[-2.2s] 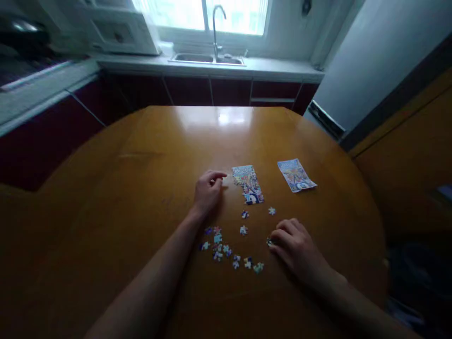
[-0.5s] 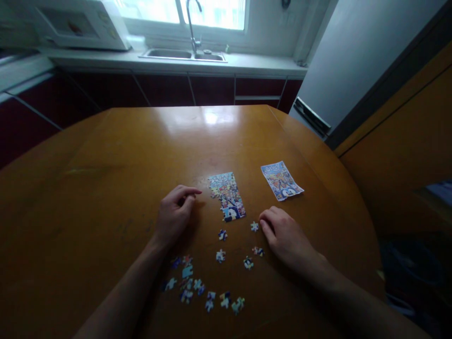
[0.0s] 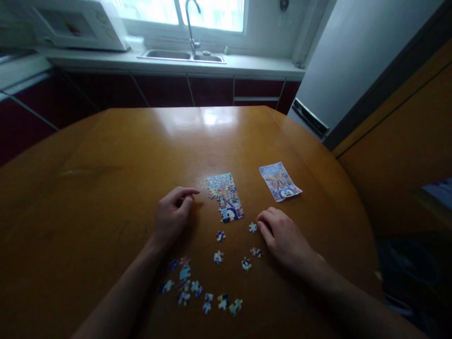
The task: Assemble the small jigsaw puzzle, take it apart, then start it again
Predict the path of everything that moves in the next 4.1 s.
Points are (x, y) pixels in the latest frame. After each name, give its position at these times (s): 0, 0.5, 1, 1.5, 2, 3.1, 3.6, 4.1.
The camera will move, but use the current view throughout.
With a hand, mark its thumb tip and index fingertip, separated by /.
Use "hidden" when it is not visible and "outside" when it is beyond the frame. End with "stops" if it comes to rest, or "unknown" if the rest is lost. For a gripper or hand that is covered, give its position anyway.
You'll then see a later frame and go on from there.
right hand: (260, 223)/(258, 228) (260, 222)/(258, 228) (260, 222)/(258, 228) (260, 223)/(258, 228) (260, 223)/(258, 228) (268, 223)/(259, 228) (268, 223)/(259, 228) (262, 236)/(259, 239)

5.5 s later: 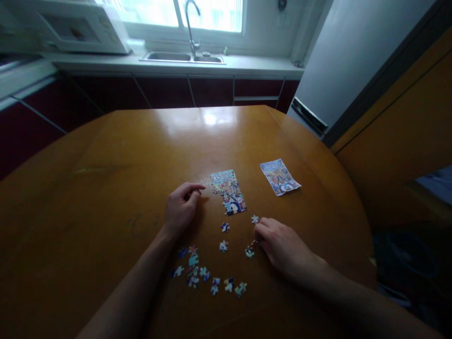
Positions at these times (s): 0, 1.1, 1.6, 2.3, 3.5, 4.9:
left hand: (199, 190)/(205, 189) (211, 196)/(216, 192) (214, 198)/(219, 192) (201, 189)/(205, 184) (202, 191)/(206, 188) (199, 191)/(205, 188)
right hand: (265, 240)/(258, 245) (266, 227)/(255, 224) (264, 225)/(254, 223) (264, 226)/(254, 224) (263, 226)/(253, 225) (262, 222)/(257, 222)

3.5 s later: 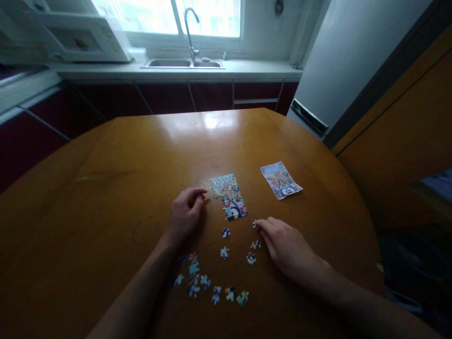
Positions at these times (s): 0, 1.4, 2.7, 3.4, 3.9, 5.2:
reddish-orange jigsaw piece: (194, 257) (194, 257) (193, 260) (193, 256) (198, 225) (218, 203)
left hand: (202, 196)/(206, 193) (199, 196)/(205, 194) (182, 194)/(188, 189) (184, 194)/(190, 189) (187, 193)/(194, 191) (211, 204)/(218, 204)
right hand: (264, 231)/(255, 230) (263, 227)/(258, 228) (200, 255)/(197, 260) (201, 256)/(199, 260) (204, 223)/(197, 230) (226, 192)/(224, 194)

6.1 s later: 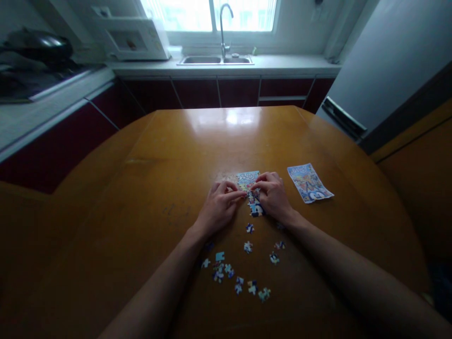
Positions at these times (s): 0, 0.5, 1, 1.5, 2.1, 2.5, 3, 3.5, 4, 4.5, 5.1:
left hand: (235, 200)/(248, 195) (234, 196)/(245, 196) (239, 197)/(247, 196) (240, 198)/(248, 197) (230, 192)/(238, 196) (236, 194)/(245, 189) (240, 199)/(248, 198) (248, 208)/(256, 201) (248, 207)/(256, 201) (228, 187)/(232, 177) (227, 187)/(231, 179)
right hand: (259, 188)/(250, 192) (259, 188)/(250, 192) (251, 193)/(247, 199) (251, 193)/(246, 199) (257, 191)/(245, 195) (270, 180)/(260, 180) stops

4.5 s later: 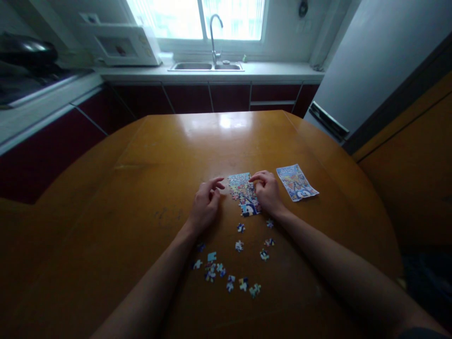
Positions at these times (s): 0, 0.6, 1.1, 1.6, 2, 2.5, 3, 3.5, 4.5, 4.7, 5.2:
pink and dark blue jigsaw piece: (269, 243) (269, 243) (269, 243) (269, 243) (269, 243) (269, 243) (268, 244) (267, 245) (237, 200) stops
left hand: (219, 189)/(223, 179) (218, 189)/(222, 182) (216, 189)/(220, 182) (216, 189)/(221, 184) (216, 189)/(221, 186) (216, 190)/(222, 186) (216, 190)/(223, 186) (216, 191)/(223, 187) (218, 193)/(226, 190) (221, 197)/(232, 199) (230, 200)/(235, 204)
right hand: (258, 182)/(249, 183) (259, 182)/(250, 183) (259, 182)/(250, 183) (257, 181)/(250, 183) (254, 188)/(249, 186) (275, 242)/(270, 244) (276, 243)/(273, 247) (278, 244)/(272, 246) (239, 198)/(237, 201) (243, 198)/(238, 201) (247, 202)/(238, 203)

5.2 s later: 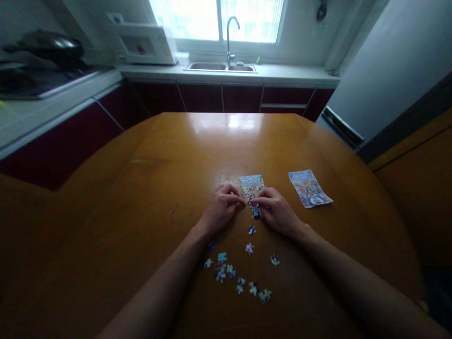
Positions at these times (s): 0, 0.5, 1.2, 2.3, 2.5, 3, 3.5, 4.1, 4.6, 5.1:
navy and white jigsaw piece: (251, 230) (251, 230) (251, 230) (251, 230) (252, 232) (272, 189) (252, 198) (250, 205) stops
left hand: (241, 200)/(247, 205) (243, 201)/(248, 204) (243, 201)/(248, 204) (232, 194)/(241, 197) (232, 194)/(241, 197) (231, 195)/(241, 198) (246, 201)/(249, 199) (249, 207)/(251, 206) (248, 209)/(251, 211) (248, 210)/(250, 212)
right hand: (259, 204)/(249, 204) (258, 203)/(248, 205) (257, 202)/(247, 204) (256, 233)/(250, 231) (257, 233)/(253, 232) (272, 188)/(270, 186) (256, 200)/(254, 198) (251, 205)/(249, 203) (263, 191)/(263, 200) (263, 192)/(262, 200)

